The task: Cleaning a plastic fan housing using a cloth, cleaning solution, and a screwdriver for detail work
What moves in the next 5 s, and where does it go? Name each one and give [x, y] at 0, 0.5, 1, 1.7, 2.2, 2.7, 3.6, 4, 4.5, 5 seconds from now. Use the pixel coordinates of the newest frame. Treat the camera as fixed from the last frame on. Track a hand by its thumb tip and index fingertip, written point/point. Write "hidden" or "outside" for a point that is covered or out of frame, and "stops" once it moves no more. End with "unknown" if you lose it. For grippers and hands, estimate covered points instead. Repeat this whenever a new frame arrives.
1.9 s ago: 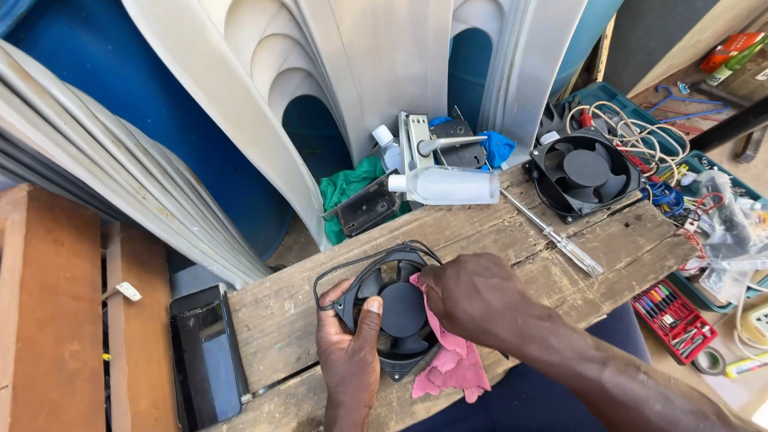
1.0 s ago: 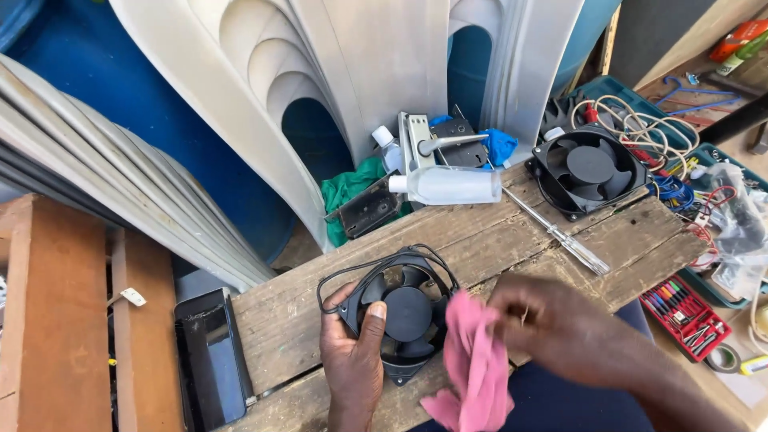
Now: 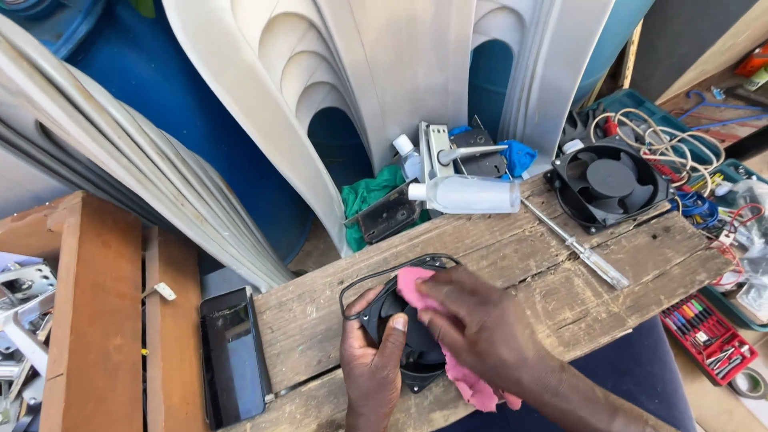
black square cooling fan: [406, 326] [410, 327] [421, 319] [460, 306] [443, 307] [445, 319] [444, 323] [433, 304] [439, 318] [451, 324]
pink cloth: [450, 348] [425, 305] [437, 289] [527, 277] [471, 284] [457, 290] [469, 297] [503, 276] [489, 284] [496, 292]
left hand: [400, 318]/[381, 291] [398, 320]/[382, 292] [413, 308]/[393, 277] [453, 332]/[415, 274] [455, 328]/[410, 244] [477, 319]/[418, 234] [455, 327]/[423, 254] [440, 321]/[415, 272] [444, 329]/[438, 283] [460, 338]/[443, 291]
right hand: [421, 313]/[419, 286] [428, 332]/[410, 313] [443, 314]/[431, 303] [553, 276]/[529, 255] [476, 276]/[476, 278] [466, 316]/[444, 291] [468, 293]/[465, 286] [523, 261]/[497, 253] [471, 281]/[473, 284] [476, 290]/[474, 300]

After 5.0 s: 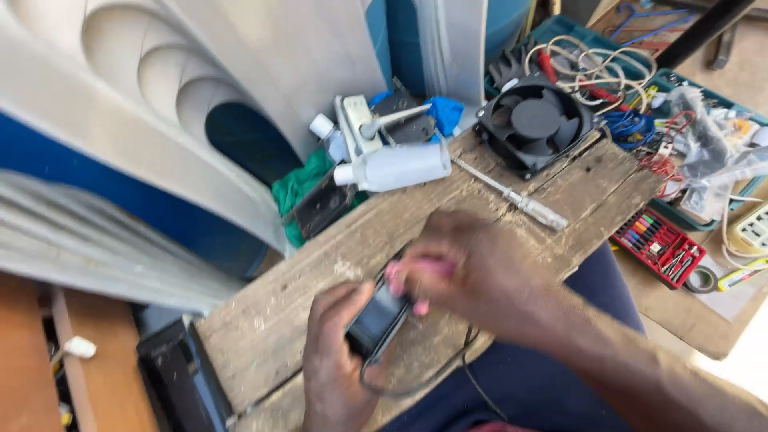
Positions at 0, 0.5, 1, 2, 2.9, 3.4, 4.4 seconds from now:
black square cooling fan: [378, 320] [387, 321] [392, 319] [388, 325] [380, 311] [392, 313] [447, 255]
pink cloth: [418, 276] [428, 272] [495, 255] [445, 289] [433, 253] [439, 256] [468, 238]
left hand: [391, 333]/[365, 287] [387, 338]/[375, 292] [383, 347]/[367, 301] [412, 354]/[379, 298] [340, 283]/[334, 267] [362, 261]/[363, 259] unknown
right hand: [397, 279]/[397, 289] [415, 270]/[425, 278] [517, 217]/[501, 206] [447, 315]/[430, 305] [429, 242]/[417, 243] [441, 247]/[429, 238] [494, 272]/[474, 219]

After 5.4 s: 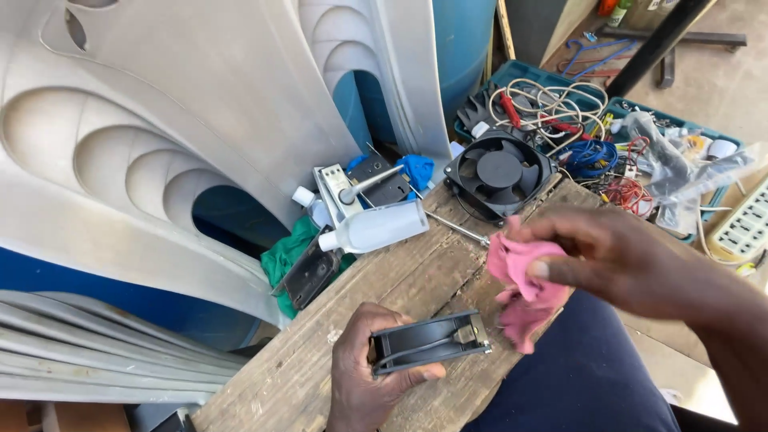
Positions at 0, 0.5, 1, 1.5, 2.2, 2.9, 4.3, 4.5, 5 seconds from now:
black square cooling fan: [428, 342] [420, 334] [420, 341] [418, 333] [404, 334] [430, 358] [419, 347] stops
pink cloth: [526, 283] [548, 288] [531, 297] [507, 297] [499, 266] stops
left hand: [435, 363]/[404, 319] [440, 367]/[404, 323] [435, 370]/[398, 330] [431, 355]/[394, 318] [425, 345]/[390, 307] [469, 366]/[427, 331] [463, 368]/[446, 343] [461, 363]/[446, 343] [461, 372]/[446, 352]
right hand: [524, 267]/[498, 245] [515, 324]/[514, 345] [498, 318]/[478, 315] [496, 280]/[485, 274] [477, 326]/[475, 328] [472, 354]/[473, 357] [468, 346]/[453, 349] [465, 346]/[449, 344] [462, 349]/[450, 350]

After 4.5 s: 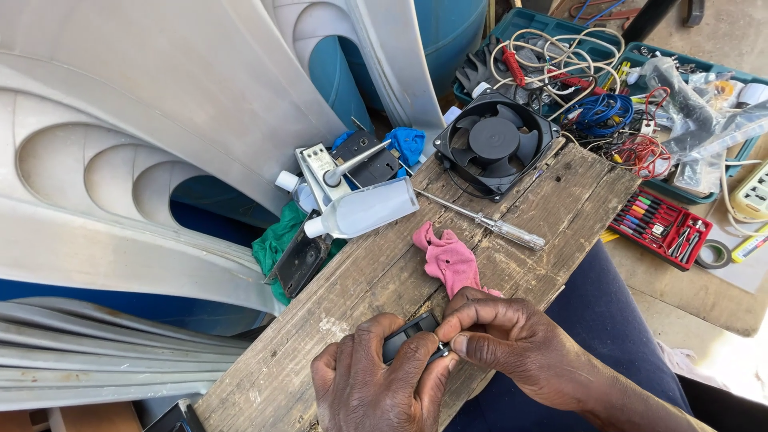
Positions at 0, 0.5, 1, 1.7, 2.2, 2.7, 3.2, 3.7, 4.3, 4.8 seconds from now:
black square cooling fan: [408, 340] [410, 338] [410, 335] [373, 323] stops
clear-handled screwdriver: [487, 222] [487, 222] [487, 222] [524, 319] [507, 340] [502, 341] [499, 341] [502, 352] [504, 343] [500, 343]
left hand: [452, 357]/[435, 338] [453, 365]/[435, 346] [448, 352]/[429, 334] [402, 322]/[381, 309] stops
right hand: [456, 340]/[440, 337] [453, 342]/[441, 343] [498, 263]/[491, 250] [544, 337]/[529, 309] [536, 361]/[512, 335] [538, 367]/[513, 332] [537, 364]/[510, 322] [518, 373]/[518, 367] [520, 348]/[520, 361] [511, 342]/[512, 360]

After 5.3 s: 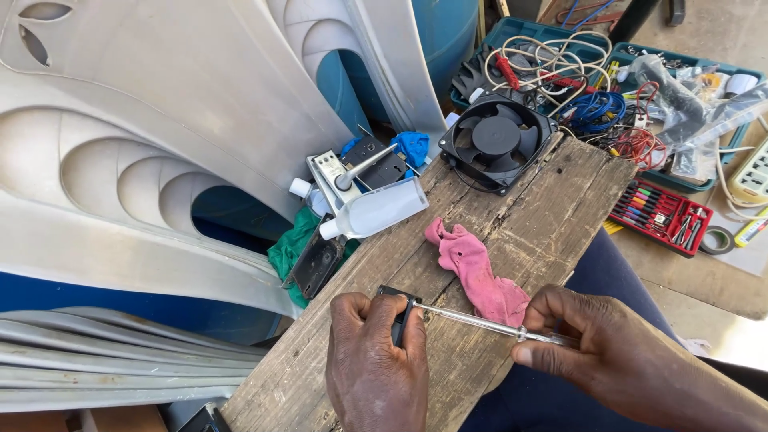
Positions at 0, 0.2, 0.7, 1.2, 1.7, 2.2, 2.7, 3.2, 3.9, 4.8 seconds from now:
black square cooling fan: [397, 314] [400, 312] [397, 310] [396, 310] [392, 302] [396, 304] [397, 320] [376, 360] [373, 372] [371, 345]
pink cloth: [476, 274] [476, 274] [476, 274] [476, 274] [476, 274] [476, 274] [476, 274] [465, 263] [389, 324] [373, 363]
clear-handled screwdriver: [518, 332] [509, 330] [512, 331] [497, 328] [512, 331] [508, 343] [524, 252] [491, 272] stops
left hand: [416, 314]/[404, 304] [416, 315]/[406, 307] [417, 312]/[408, 307] [417, 312]/[408, 305] [419, 312]/[408, 308] [419, 313]/[409, 306] [421, 332]/[373, 272] [384, 361]/[351, 324] [420, 354]/[372, 324] [421, 372]/[382, 311]
right hand: [513, 350]/[534, 347] [510, 343]/[534, 358] [504, 354]/[529, 356] [506, 339]/[530, 369] [507, 334]/[510, 358] [501, 340]/[515, 371] [526, 257]/[532, 268] [475, 281]/[463, 250] [423, 312]/[422, 319] [405, 380]/[402, 364]

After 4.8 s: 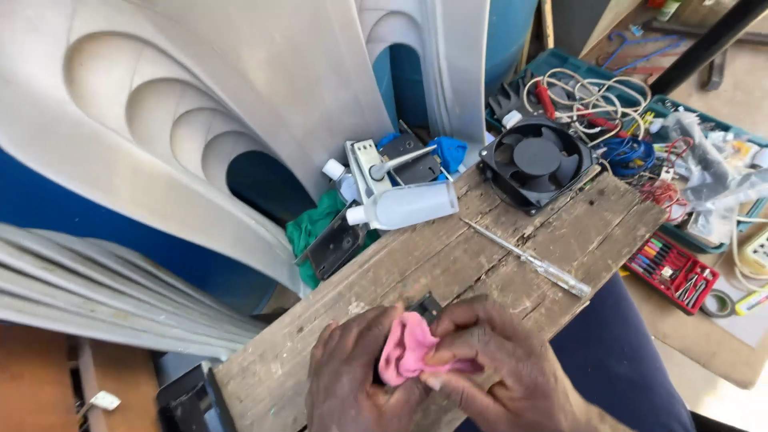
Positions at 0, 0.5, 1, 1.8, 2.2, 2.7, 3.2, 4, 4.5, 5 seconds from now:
black square cooling fan: [414, 330] [424, 330] [424, 330] [424, 330] [424, 330] [424, 330] [424, 329] [413, 324] [440, 312] [440, 312]
pink cloth: [410, 348] [373, 332] [391, 313] [414, 306] [407, 319] [377, 366] [399, 373] [421, 380] [409, 323] [415, 317]
clear-handled screwdriver: [533, 260] [536, 261] [584, 268] [500, 307] [510, 269] [545, 236] [462, 307] [457, 299] [575, 256] [534, 272]
left hand: [442, 370]/[408, 305] [361, 336]/[369, 314] [394, 304]/[400, 310] [394, 310]/[396, 276] [386, 309]/[392, 304] [362, 351]/[328, 396] [430, 338]/[409, 339] [409, 337]/[386, 386] [396, 335]/[387, 298] [409, 316]/[390, 284]
right hand: [435, 372]/[433, 356] [549, 279]/[562, 261] [641, 272]/[629, 240] [482, 320]/[479, 289] [519, 273]/[506, 246] [573, 180]/[542, 187] [443, 339]/[421, 289] [438, 330]/[421, 282] [594, 242]/[544, 250] [508, 301]/[486, 280]

